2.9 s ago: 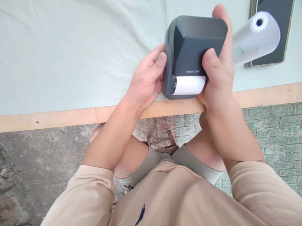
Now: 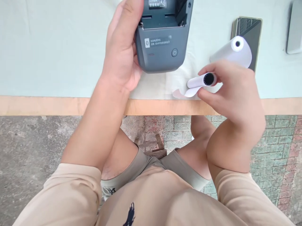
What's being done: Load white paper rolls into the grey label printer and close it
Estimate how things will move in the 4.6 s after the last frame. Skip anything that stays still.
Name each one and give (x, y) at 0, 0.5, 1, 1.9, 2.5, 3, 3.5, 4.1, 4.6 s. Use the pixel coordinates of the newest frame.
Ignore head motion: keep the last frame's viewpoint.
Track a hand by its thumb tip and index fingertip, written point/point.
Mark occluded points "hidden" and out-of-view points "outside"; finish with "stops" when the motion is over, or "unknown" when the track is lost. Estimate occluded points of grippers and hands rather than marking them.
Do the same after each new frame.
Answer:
grey label printer: (163, 33) (175, 43) (182, 48) (177, 52) (180, 50) (178, 45) (182, 47) (181, 52) (184, 51)
white paper roll with wide black core: (201, 82) (199, 83) (199, 83) (199, 83) (199, 83) (199, 83) (199, 83) (199, 83) (208, 96)
white paper roll with narrow core: (232, 53) (231, 53) (220, 51) (190, 45) (193, 50) (177, 47) (180, 62) (182, 75) (182, 75)
left hand: outside/(151, 10) (164, 17)/(169, 24) (175, 37)/(176, 36) (190, 47)/(175, 45) (184, 53)/(180, 43) (168, 40)/(167, 42) (175, 38)/(174, 39) (182, 53)/(181, 30) (184, 40)/(184, 38)
right hand: (207, 91)/(202, 76) (230, 60)/(242, 37) unknown

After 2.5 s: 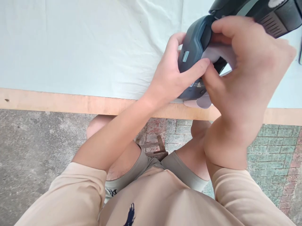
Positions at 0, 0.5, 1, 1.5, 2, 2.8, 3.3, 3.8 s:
grey label printer: (201, 53) (198, 48) (202, 51) (200, 55) (205, 55) (202, 50) (230, 61) (218, 53)
white paper roll with wide black core: (203, 100) (203, 100) (203, 100) (203, 100) (221, 101) (239, 75) stops
white paper roll with narrow core: (218, 54) (201, 51) (201, 66) (198, 78) (197, 79) (190, 72) (203, 97) (199, 85)
left hand: (205, 57)/(202, 47) (189, 43)/(187, 44) (196, 41)/(195, 41) (202, 56)/(203, 33) (207, 44)/(205, 41) (200, 33)/(209, 42) (226, 61)/(226, 45) (191, 36)/(201, 41)
right hand: (206, 65)/(208, 32) (213, 80)/(202, 55) (213, 72)/(204, 60) (235, 52)/(223, 39) (220, 105)/(220, 90) (274, 77)/outside (233, 78)/(248, 18) (242, 60)/(259, 5)

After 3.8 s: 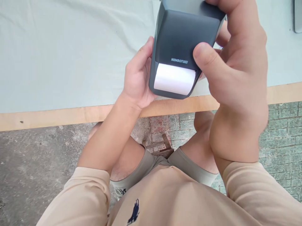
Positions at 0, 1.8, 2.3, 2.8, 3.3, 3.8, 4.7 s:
grey label printer: (183, 47) (162, 42) (159, 42) (174, 52) (178, 49) (175, 49) (178, 46)
white paper roll with wide black core: (214, 62) (214, 62) (212, 63) (238, 39) (185, 51) (204, 42) (184, 45)
white paper roll with narrow core: (174, 80) (229, 31) (228, 43) stops
left hand: (153, 37)/(169, 37) (145, 27)/(167, 25) (144, 31)/(164, 27) (160, 37)/(178, 40) (168, 43)/(172, 51) (166, 44)/(173, 48) (161, 37)/(168, 52)
right hand: (200, 50)/outside (225, 45)/(234, 31) (218, 70)/(219, 62) (229, 36)/(213, 32) (189, 58)/(186, 61) (209, 39)/(205, 44) (214, 40)/(215, 29)

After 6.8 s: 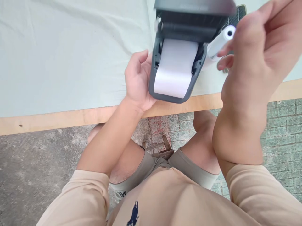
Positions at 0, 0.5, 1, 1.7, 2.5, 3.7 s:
grey label printer: (179, 55) (184, 66) (170, 62) (165, 53) (170, 57) (182, 67)
white paper roll with wide black core: (177, 65) (187, 75) (234, 49) (213, 82) stops
white paper roll with narrow core: (220, 42) (220, 42) (220, 42) (220, 42) (210, 73) (178, 94)
left hand: (147, 47)/(165, 57) (180, 59)/(182, 66) (159, 50)/(164, 67) (152, 44)/(168, 44) (160, 54)/(161, 61) (161, 46)/(181, 66)
right hand: (240, 19)/(229, 31) (200, 69)/(197, 63) (218, 69)/(222, 51) (240, 68)/(239, 53) (212, 86)/(219, 47) (241, 15)/outside

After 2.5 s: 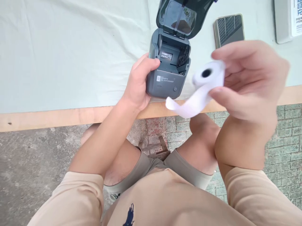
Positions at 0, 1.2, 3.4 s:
grey label printer: (169, 61) (180, 72) (156, 55)
white paper roll with narrow core: (207, 78) (176, 98) (222, 46)
left hand: (159, 57)/(160, 65) (161, 50)/(180, 70) (139, 42)/(153, 45)
right hand: (208, 91)/(215, 55) (236, 27)/outside (224, 57)/(223, 39)

